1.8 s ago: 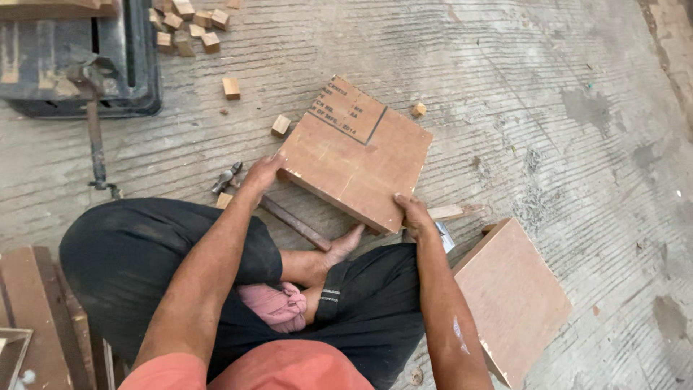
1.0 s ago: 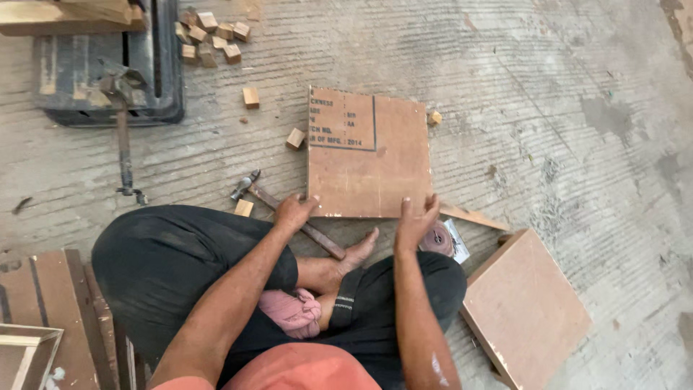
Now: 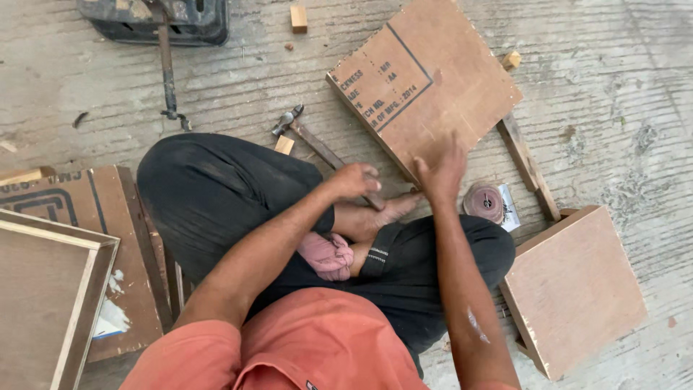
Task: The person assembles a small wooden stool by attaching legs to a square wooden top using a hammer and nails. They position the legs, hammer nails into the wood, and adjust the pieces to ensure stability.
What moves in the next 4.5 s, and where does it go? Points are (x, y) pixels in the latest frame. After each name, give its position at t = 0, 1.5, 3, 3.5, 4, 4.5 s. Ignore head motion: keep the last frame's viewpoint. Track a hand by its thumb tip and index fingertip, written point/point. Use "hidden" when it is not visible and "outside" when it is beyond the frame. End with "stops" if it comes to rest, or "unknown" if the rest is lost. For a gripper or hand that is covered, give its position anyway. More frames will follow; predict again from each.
wooden stool with printed plywood top: (424, 89) (456, 103) (460, 107) stops
short wooden leg block: (284, 145) (375, 156) hidden hidden hidden hidden
left hand: (385, 182)/(380, 167) (375, 156)/(374, 130) (377, 145)/(374, 129) (374, 143)/(373, 131) (379, 142)/(370, 111) (375, 150)/(369, 113)
right hand: (419, 158)/(449, 131) (387, 176)/(410, 154) (373, 151)/(378, 138) (366, 156)/(368, 143) (396, 148)/(392, 142) (398, 155)/(394, 144)

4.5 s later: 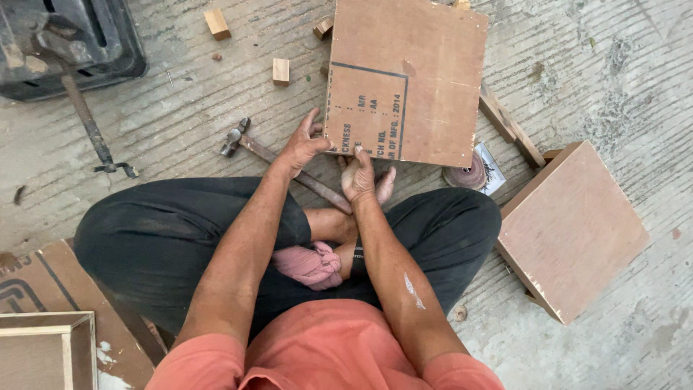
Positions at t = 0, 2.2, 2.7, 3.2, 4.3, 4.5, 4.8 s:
wooden stool with printed plywood top: (406, 78) hidden hidden outside (447, 42) (435, 64) (428, 85)
short wooden leg block: hidden hidden hidden (401, 27) (390, 103) (378, 145) hidden

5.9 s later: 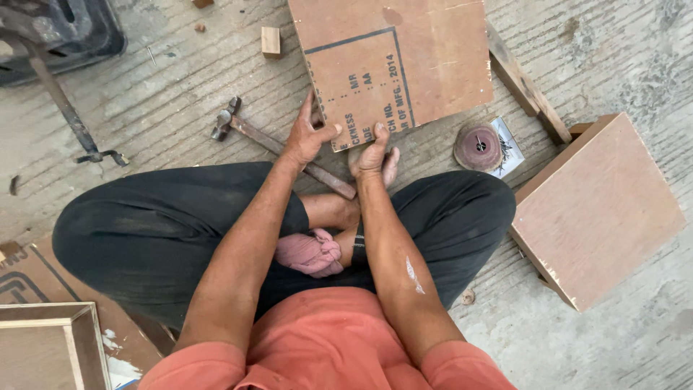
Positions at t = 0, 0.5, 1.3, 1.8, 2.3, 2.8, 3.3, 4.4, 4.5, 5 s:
wooden stool with printed plywood top: (392, 49) (417, 32) (419, 19) (402, 58) (395, 54) (394, 53) (394, 49) (396, 49) (396, 46) (402, 52)
small metal nail: hidden hidden hidden hidden hidden (484, 145) (462, 152) (489, 129) (487, 130) (352, 113)
left hand: (349, 121)/(315, 72) (354, 104)/(333, 47) (355, 93)/(341, 41) (350, 110)/(318, 67) (345, 111)/(315, 67) (345, 107)/(315, 64) (337, 113)/(310, 71) (338, 108)/(317, 69) (342, 107)/(318, 68) (345, 106)/(317, 66)
right hand: (384, 116)/(375, 100) (394, 105)/(382, 81) (392, 97)/(382, 74) (384, 118)/(377, 100) (376, 115)/(368, 98) (490, 155)/(491, 146) (468, 152)/(469, 143) (502, 125)/(496, 125) (498, 124)/(493, 124) (354, 116)/(351, 104)

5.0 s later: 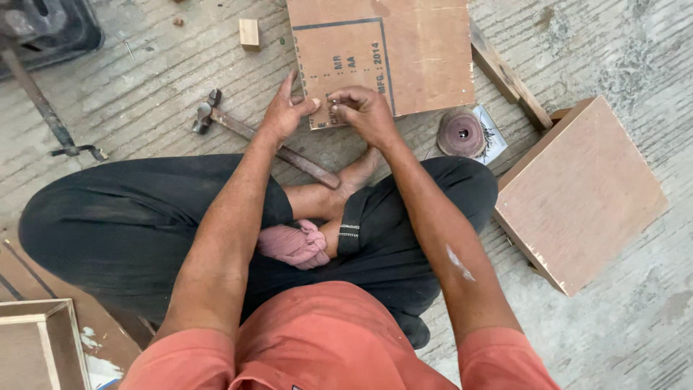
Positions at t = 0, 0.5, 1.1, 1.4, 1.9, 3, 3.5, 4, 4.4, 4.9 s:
wooden stool with printed plywood top: (379, 41) (378, 42) (378, 43) (378, 42) (382, 30) stops
ball-peen hammer with wooden handle: (271, 147) (271, 147) (271, 147) (271, 147) (268, 146) (294, 178) (286, 172) stops
left hand: (325, 97)/(298, 59) (325, 100)/(297, 64) (325, 99)/(296, 64) (324, 98)/(298, 65) (295, 134)/(266, 121) (295, 184)/(294, 156) (288, 176)/(290, 155) (290, 167)/(290, 147) (288, 171)/(287, 148) (284, 177)/(283, 152)
right hand: (336, 109)/(332, 96) (331, 108)/(330, 98) (329, 110)/(330, 101) (327, 111)/(327, 102) (326, 108)/(323, 100) (327, 107)/(326, 101) (325, 106)/(325, 99) (350, 92)/(363, 71) (342, 100)/(359, 89) (339, 98)/(349, 85)

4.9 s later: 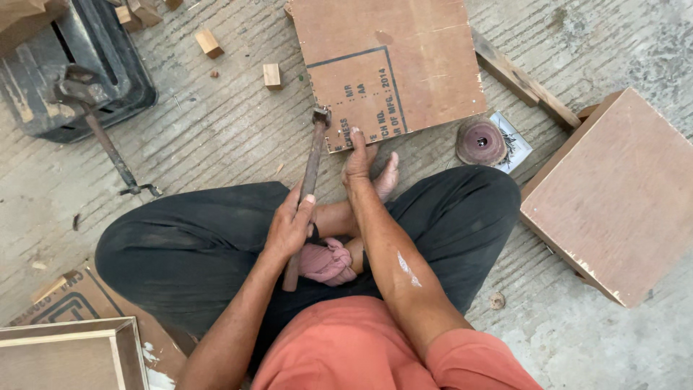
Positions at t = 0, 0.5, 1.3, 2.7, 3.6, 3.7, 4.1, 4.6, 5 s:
wooden stool with printed plywood top: (387, 56) (387, 56) (386, 55) (385, 58) (382, 52) (382, 52) (390, 40) (381, 59) (384, 61)
ball-peen hammer with wooden handle: (306, 193) (310, 197) (303, 211) (303, 191) (300, 197) (297, 193) (286, 173) (317, 173) (317, 173)
short wooden leg block: hidden hidden hidden hidden hidden hidden hidden (299, 132) (300, 113)
left hand: (310, 199)/(308, 177) (312, 205)/(311, 181) (312, 212)/(310, 190) (306, 211)/(311, 217) (305, 202)/(301, 202) (299, 192)/(300, 194) (298, 172)/(280, 151) (306, 133)/(305, 110) (293, 102)/(304, 90)
right hand: (355, 122)/(365, 110) (353, 123)/(365, 110) (350, 123)/(365, 113) (352, 121)/(363, 109) (353, 120)/(368, 108) (352, 124)/(369, 112) (369, 102)/(373, 86) (324, 65)/(328, 55) (315, 63)/(319, 60)

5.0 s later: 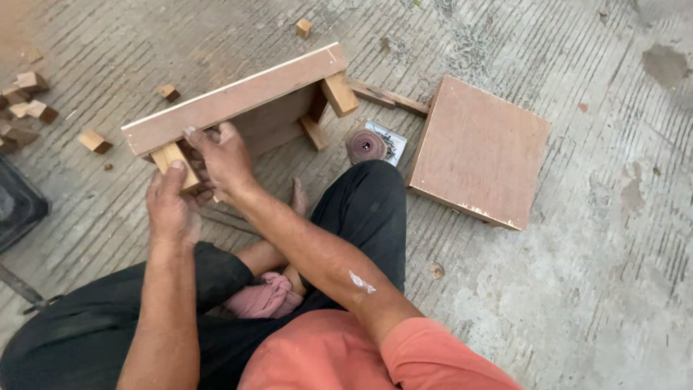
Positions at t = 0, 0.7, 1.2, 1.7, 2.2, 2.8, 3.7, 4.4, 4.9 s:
wooden stool with printed plywood top: (238, 108) (222, 101) (226, 98) stops
short wooden leg block: (177, 167) (151, 150) (153, 149) (156, 148) (154, 153) (150, 146) stops
long notched wooden stick: (384, 97) (384, 97) (384, 97) (384, 97) (384, 97) (374, 91) (242, 171) (212, 219) (194, 177)
small metal nail: hidden hidden hidden hidden (395, 130) hidden hidden (279, 205) (235, 182)
left hand: (178, 165)/(187, 153) (123, 156)/(145, 156) (119, 157)/(141, 157) (124, 158)/(147, 159) (99, 175)/(141, 174) (152, 232)/(154, 225) (270, 212)/(225, 164) (253, 211)/(223, 187) (208, 189)/(179, 160)
right hand: (189, 129)/(195, 126) (366, 153)/(364, 146) (389, 141)/(387, 142) (392, 153)/(391, 153) (394, 134)/(397, 130) (356, 101)/(358, 98) (305, 173)/(312, 164) (274, 212)/(269, 208) (235, 183)/(231, 174)

